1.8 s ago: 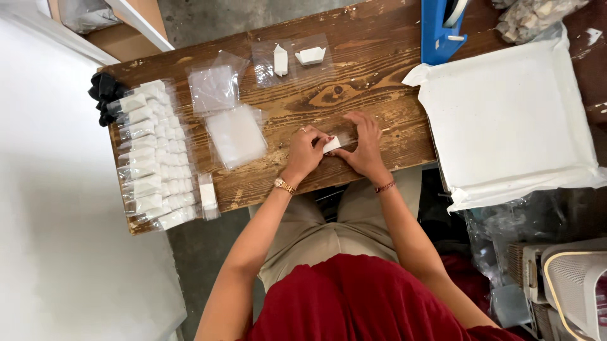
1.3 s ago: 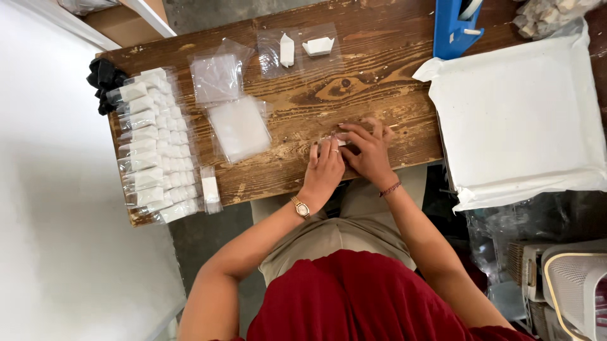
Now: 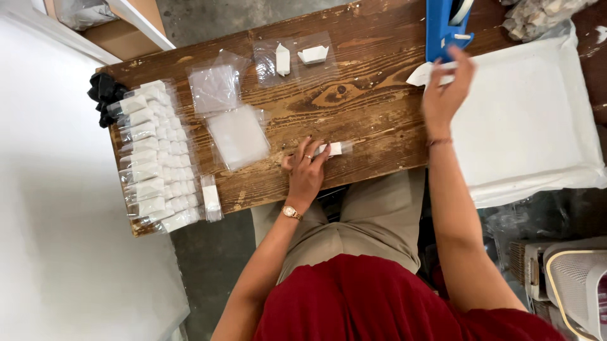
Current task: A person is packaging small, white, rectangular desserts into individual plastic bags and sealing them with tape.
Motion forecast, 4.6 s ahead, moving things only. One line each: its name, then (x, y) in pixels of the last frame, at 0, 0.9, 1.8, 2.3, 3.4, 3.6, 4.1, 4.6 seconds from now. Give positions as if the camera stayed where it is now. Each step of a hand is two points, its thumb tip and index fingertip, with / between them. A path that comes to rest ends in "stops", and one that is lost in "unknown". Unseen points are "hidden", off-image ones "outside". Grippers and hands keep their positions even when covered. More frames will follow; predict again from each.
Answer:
white dessert in clear wrapper: (333, 149) (330, 149) (324, 150) (326, 149) (326, 149) (332, 153) (220, 190) (209, 194)
left hand: (321, 157)/(329, 149) (325, 155)/(330, 152) (334, 160)/(329, 152) (323, 152)/(327, 155) (297, 149)/(304, 129) (333, 159)/(329, 141) (225, 187)/(212, 184) (216, 193)/(195, 193)
right hand: (431, 66)/(437, 49) (449, 58)/(446, 68) (332, 147)/(342, 154) (341, 146)/(349, 148) (342, 146)/(351, 137) (344, 141)/(348, 138) stops

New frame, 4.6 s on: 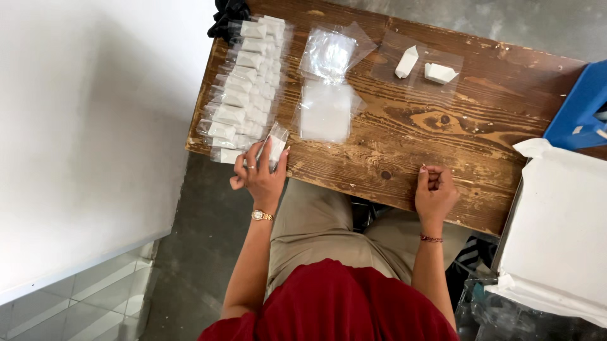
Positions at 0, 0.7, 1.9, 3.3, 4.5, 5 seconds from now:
white dessert in clear wrapper: (440, 73) (440, 73) (423, 118) (394, 177) (395, 172) (397, 172)
left hand: (286, 151)/(271, 141) (377, 150)/(381, 133) (412, 185)/(414, 145) (385, 190)/(390, 175) (397, 170)/(394, 166) (400, 171)/(402, 168)
right hand: (427, 169)/(428, 170) (429, 115)/(445, 96) (441, 166)/(450, 154) (406, 178)/(406, 181) (404, 174)/(408, 170) (413, 168)/(429, 159)

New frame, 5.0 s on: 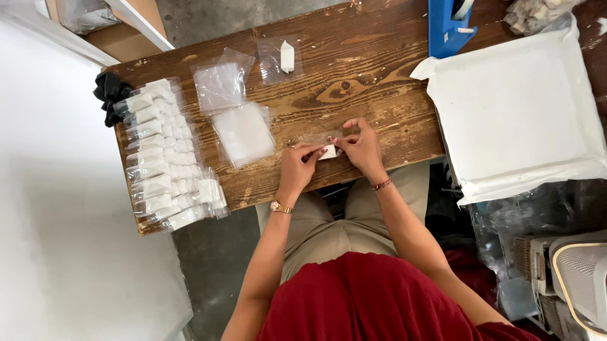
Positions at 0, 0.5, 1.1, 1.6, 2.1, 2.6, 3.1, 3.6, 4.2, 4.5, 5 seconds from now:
white dessert in clear wrapper: (328, 152) (324, 151) (324, 159) (336, 197) (337, 157) (342, 147) (340, 149) (342, 151) (343, 152) (342, 150) (329, 153)
left hand: (326, 150)/(326, 147) (321, 149)/(318, 145) (296, 170)/(308, 182) (331, 185)/(335, 191) (337, 150)/(335, 147) (336, 150)/(334, 150) (331, 160)/(334, 148) (327, 158)/(338, 152) (330, 160)/(341, 151) (330, 157)/(337, 149) (337, 164)/(332, 151)
right hand: (335, 142)/(344, 127) (329, 142)/(331, 129) (325, 166)/(325, 152) (337, 200)/(333, 187) (338, 167)/(349, 144) (337, 156)/(339, 144) (353, 141)/(351, 136) (466, 18)/(462, 26) (460, 53)/(457, 56) (460, 61)/(457, 61) (337, 149)/(341, 153)

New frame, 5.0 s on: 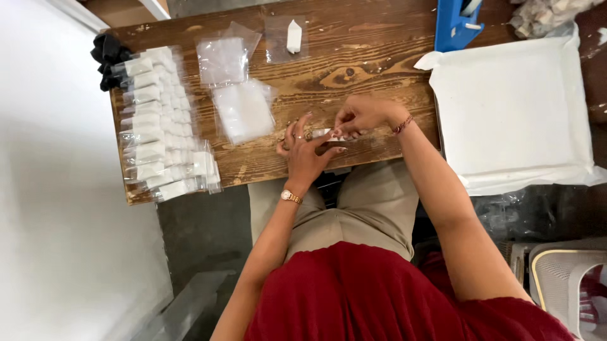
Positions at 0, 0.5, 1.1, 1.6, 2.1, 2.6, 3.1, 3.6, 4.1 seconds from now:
white dessert in clear wrapper: (329, 134) (328, 136) (333, 136) (331, 138) (330, 141) (238, 164) (226, 176) stops
white dessert in clear wrapper: (294, 37) (294, 37) (294, 37) (294, 37) (294, 37) (294, 37) (294, 37) (291, 55) (324, 99)
left hand: (336, 147)/(332, 134) (326, 136)/(327, 138) (335, 138)/(330, 138) (330, 134)/(325, 131) (324, 142)/(328, 121) (246, 165)/(240, 162) (272, 160)/(271, 154) (286, 129)/(285, 118) (340, 106)/(329, 80)
right hand: (338, 131)/(341, 135) (343, 136)/(348, 142) (350, 126)/(368, 126) (340, 132)/(356, 119) (342, 135)/(354, 124) (350, 112)/(355, 112) (285, 61)/(305, 32) (299, 78)/(304, 46) (340, 121)/(343, 101)

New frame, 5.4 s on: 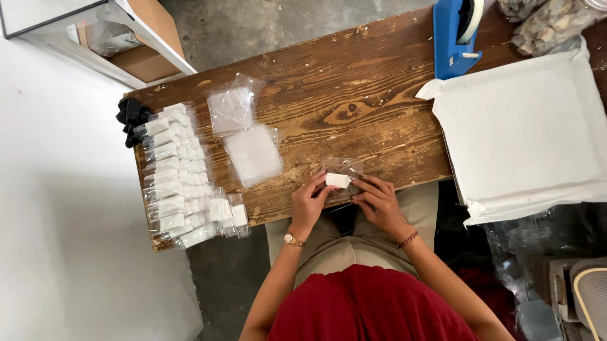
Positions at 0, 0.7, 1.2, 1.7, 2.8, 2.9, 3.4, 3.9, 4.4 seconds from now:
white dessert in clear wrapper: (338, 180) (342, 181) (345, 176) (347, 176) (340, 203) (343, 208) (339, 177) (340, 170) (336, 173)
left hand: (334, 187)/(326, 175) (347, 192)/(340, 183) (347, 174)/(340, 161) (344, 171)/(342, 168) (327, 194)/(342, 204) (334, 196)/(341, 203) (341, 174)/(339, 171) (332, 183)/(333, 169) (323, 180)/(334, 170)
right hand: (352, 199)/(354, 199) (352, 188)/(351, 189) (353, 170)/(361, 166) (368, 171)/(371, 160) (347, 206)/(341, 195) (350, 211)/(343, 199) (340, 187)/(338, 155) (341, 178)/(343, 170) (465, 64)/(474, 57)

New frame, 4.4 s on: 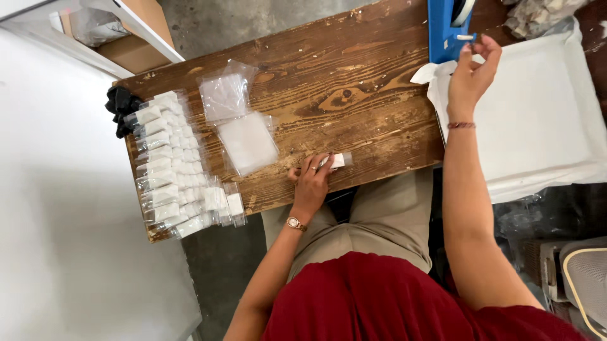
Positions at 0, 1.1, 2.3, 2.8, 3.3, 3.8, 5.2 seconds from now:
white dessert in clear wrapper: (335, 161) (332, 161) (331, 162) (331, 161) (330, 162) (329, 162) (236, 204)
tray lined with white paper: (520, 116) (520, 116) (520, 116) (520, 116) (520, 116) (520, 116) (505, 118)
left hand: (322, 169)/(333, 158) (327, 167)/(330, 154) (325, 163)/(329, 178) (327, 161)/(329, 176) (335, 161)/(331, 160) (304, 168)/(307, 149) (287, 174)/(301, 168)
right hand: (463, 49)/(473, 41) (460, 60)/(455, 68) (340, 161)/(348, 164) (342, 149)/(350, 138) (343, 159)/(350, 140) (340, 157)/(349, 146) (415, 126)/(434, 92)

